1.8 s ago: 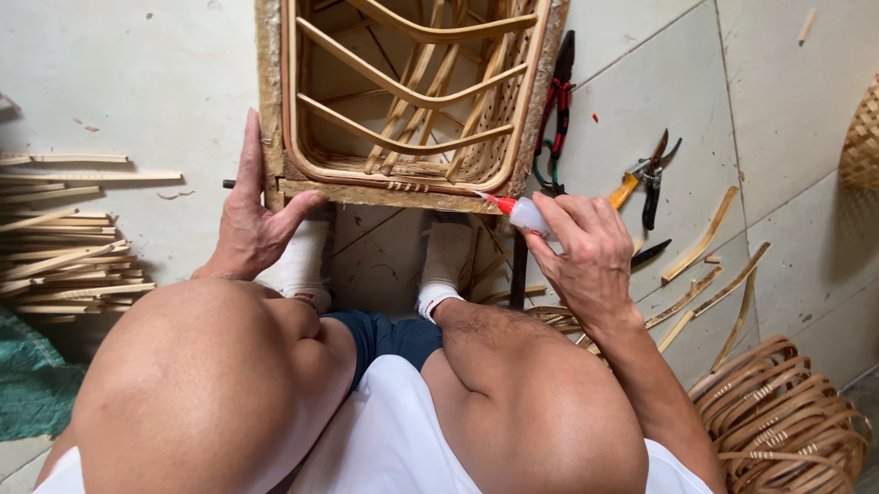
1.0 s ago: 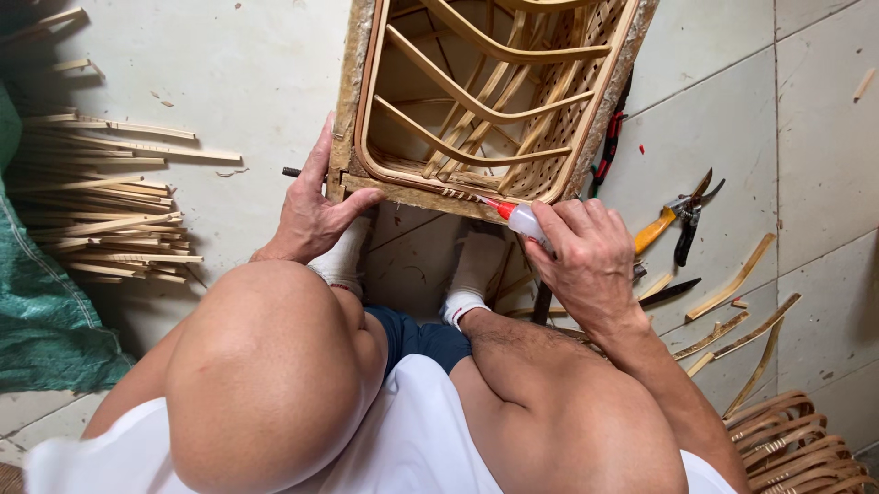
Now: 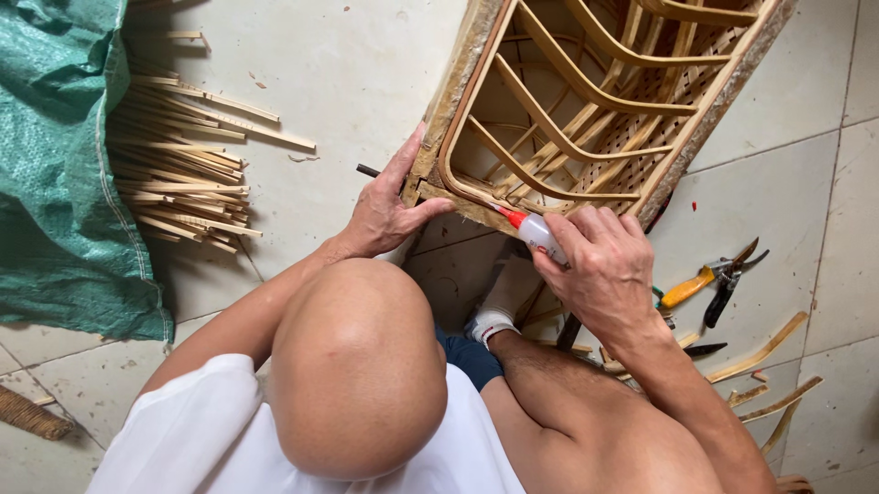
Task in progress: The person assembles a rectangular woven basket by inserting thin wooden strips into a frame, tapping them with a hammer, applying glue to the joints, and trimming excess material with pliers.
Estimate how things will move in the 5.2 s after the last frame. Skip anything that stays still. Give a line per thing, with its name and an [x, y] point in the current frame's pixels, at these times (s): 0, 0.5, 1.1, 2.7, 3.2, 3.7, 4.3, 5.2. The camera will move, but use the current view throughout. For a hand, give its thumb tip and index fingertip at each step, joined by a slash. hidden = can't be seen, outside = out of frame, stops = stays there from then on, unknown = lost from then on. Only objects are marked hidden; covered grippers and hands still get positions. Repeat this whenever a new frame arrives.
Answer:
small glue bottle with red nozzle: [534, 231] [516, 219] [501, 95] hidden hidden hidden outside outside
woven basket in wooden mold frame: [602, 89] [609, 72] [607, 65] [594, 43] [591, 47] [590, 37] [594, 36] [588, 42]
left hand: [451, 209]/[421, 123] [451, 208]/[420, 123] [443, 191]/[418, 121] [442, 181]/[418, 110] [440, 180]/[418, 108] stops
right hand: [538, 250]/[549, 217] [526, 236]/[534, 206] [521, 83]/[495, 59] unknown

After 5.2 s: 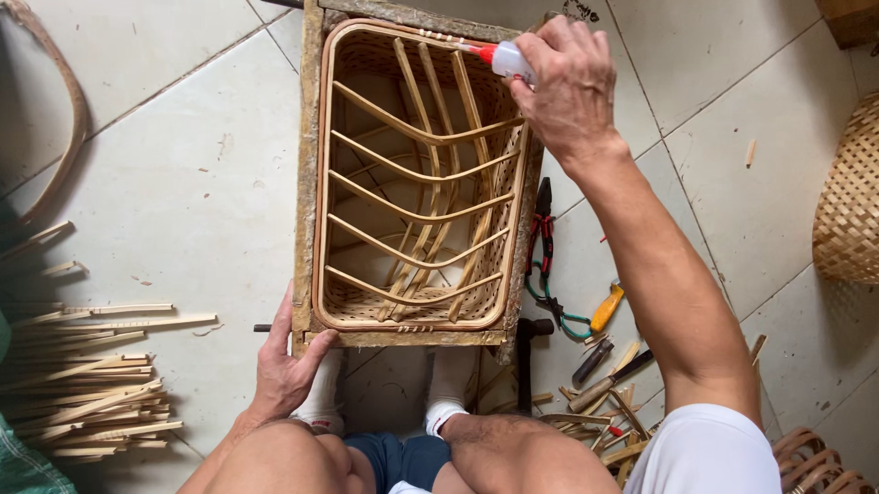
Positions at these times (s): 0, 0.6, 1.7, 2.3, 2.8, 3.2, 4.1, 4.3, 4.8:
small glue bottle with red nozzle: [508, 59] [559, 73] [552, 193] [537, 270] [524, 298] [520, 341] [536, 340] [516, 339] [502, 340]
woven basket in wooden mold frame: [418, 178] [422, 178] [416, 176] [420, 185] [418, 196] [417, 204] [422, 226] [424, 227] [430, 228]
left hand: [331, 335]/[294, 282] [333, 336]/[298, 285] [332, 333]/[298, 284] [336, 336]/[299, 286] [334, 335]/[299, 286] [335, 330]/[297, 282] [357, 343]/[304, 274] stops
right hand: [516, 78]/[523, 52] [563, 93]/[575, 70] [558, 191]/[544, 201] [541, 266]/[529, 272] [528, 298]/[519, 308] [523, 339]/[516, 347] [538, 352]/[543, 325] [524, 354]/[526, 324] [510, 354]/[508, 326]

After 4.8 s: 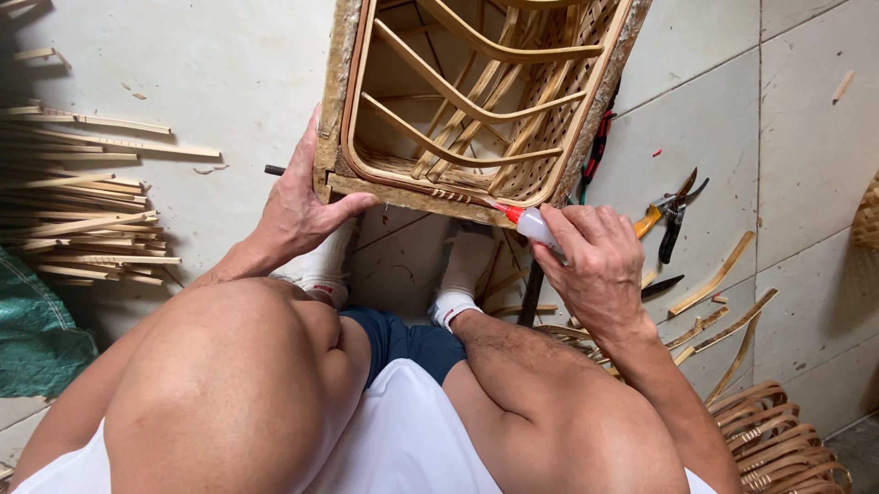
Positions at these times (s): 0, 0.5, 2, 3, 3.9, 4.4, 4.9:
small glue bottle with red nozzle: [533, 224] [531, 221] [430, 194] [376, 67] outside outside outside
woven basket in wooden mold frame: [478, 71] [475, 70] [479, 39] [494, 21] outside outside [470, 2]
left hand: [373, 203]/[317, 105] [375, 204]/[315, 104] [372, 206]/[312, 110] [360, 188]/[314, 105] [354, 172]/[310, 94] [347, 162]/[304, 82] [350, 172]/[313, 100]
right hand: [537, 242]/[546, 208] [533, 239]/[540, 205] [445, 213]/[439, 180] [397, 55]/[362, 29] outside outside outside

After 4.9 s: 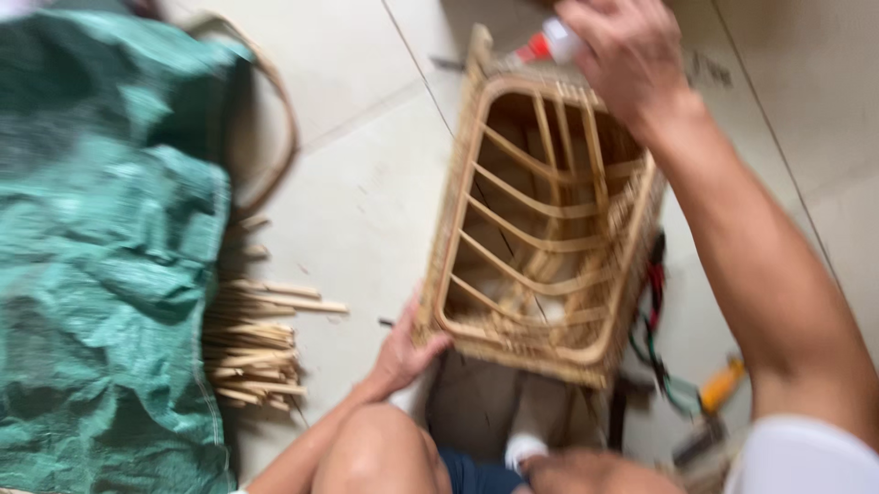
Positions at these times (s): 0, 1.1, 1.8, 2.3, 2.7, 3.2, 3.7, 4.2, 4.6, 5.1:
small glue bottle with red nozzle: [558, 40] [565, 87] [527, 58] [599, 86] [583, 97] [644, 120] [689, 136] [701, 155] [652, 237] [660, 217]
woven basket in wooden mold frame: [543, 220] [538, 232] [541, 230] [538, 228] [535, 228] [536, 224] [536, 222] [535, 216] [525, 214] [527, 218]
left hand: [446, 339]/[422, 283] [412, 298]/[417, 271] [413, 302]/[416, 274] [413, 300]/[419, 273] [413, 300]/[418, 273] [415, 299]/[418, 273] [412, 296]/[417, 273] [408, 292]/[412, 269] stops
right hand: [575, 45]/[574, 23] [583, 81]/[574, 59] [553, 41]/[533, 34] [600, 103]/[611, 74] [592, 111]/[598, 88] [645, 139]/[658, 109] [686, 156]/[704, 125] [686, 171]/[712, 150] [664, 235]/[643, 235] [675, 211]/[646, 219]

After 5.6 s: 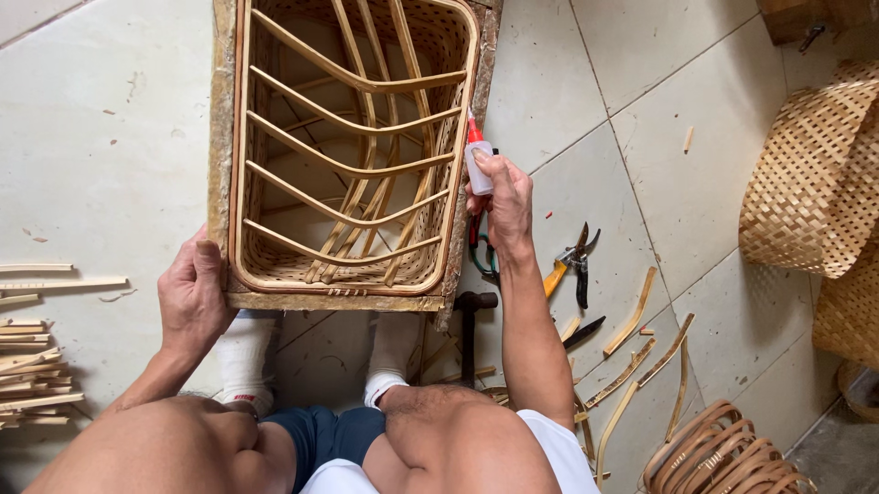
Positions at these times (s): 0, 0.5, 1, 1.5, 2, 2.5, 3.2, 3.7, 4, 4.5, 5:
small glue bottle with red nozzle: [479, 163] [471, 212] [466, 278] [459, 290] [476, 341] [459, 330] [467, 329] [445, 330] [435, 330] [398, 328] [361, 330]
woven basket in wooden mold frame: [354, 134] [350, 140] [350, 154] [351, 167] [350, 187] [350, 189] [353, 194] [354, 193] [354, 193] [354, 188] [358, 179]
right hand: [487, 156]/[472, 170] [479, 202]/[469, 210] [472, 263]/[463, 265] [467, 272]/[459, 275] [473, 332]/[481, 318] [462, 313]/[462, 323] [480, 328]/[483, 300] [463, 329]/[464, 299] [456, 328]/[455, 298] [430, 325]/[424, 297] [405, 321]/[395, 293]

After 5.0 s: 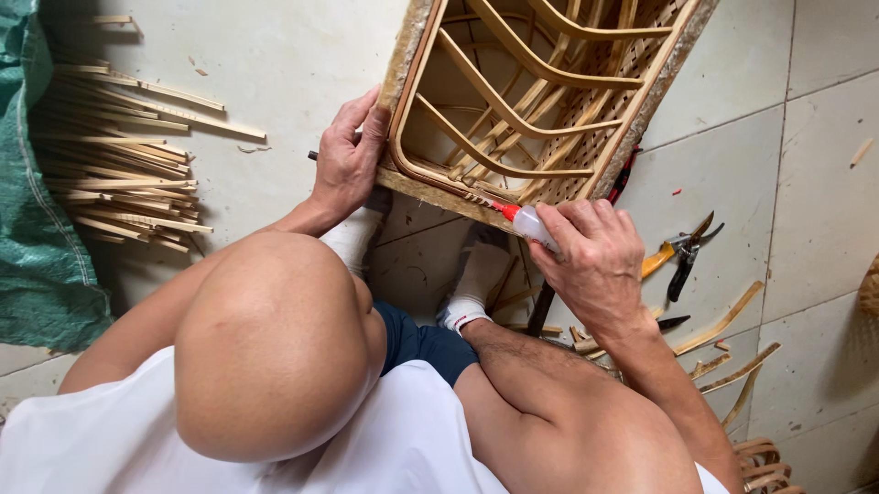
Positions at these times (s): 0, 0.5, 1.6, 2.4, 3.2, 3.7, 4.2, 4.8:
small glue bottle with red nozzle: [530, 224] [498, 215] [722, 178] [785, 211] stops
woven basket in wooden mold frame: [538, 75] [545, 54] [532, 17] [530, 22] outside outside outside outside
left hand: [383, 112]/[385, 84] [379, 112]/[380, 84] [379, 171]/[355, 80] [362, 162]/[341, 92] [457, 184]/[456, 132] [436, 204]/[436, 165] [393, 192]/[379, 134] outside
right hand: [537, 242]/[543, 207] [509, 228]/[511, 199] [694, 168]/[717, 177] [557, 194]/[575, 157] outside unknown

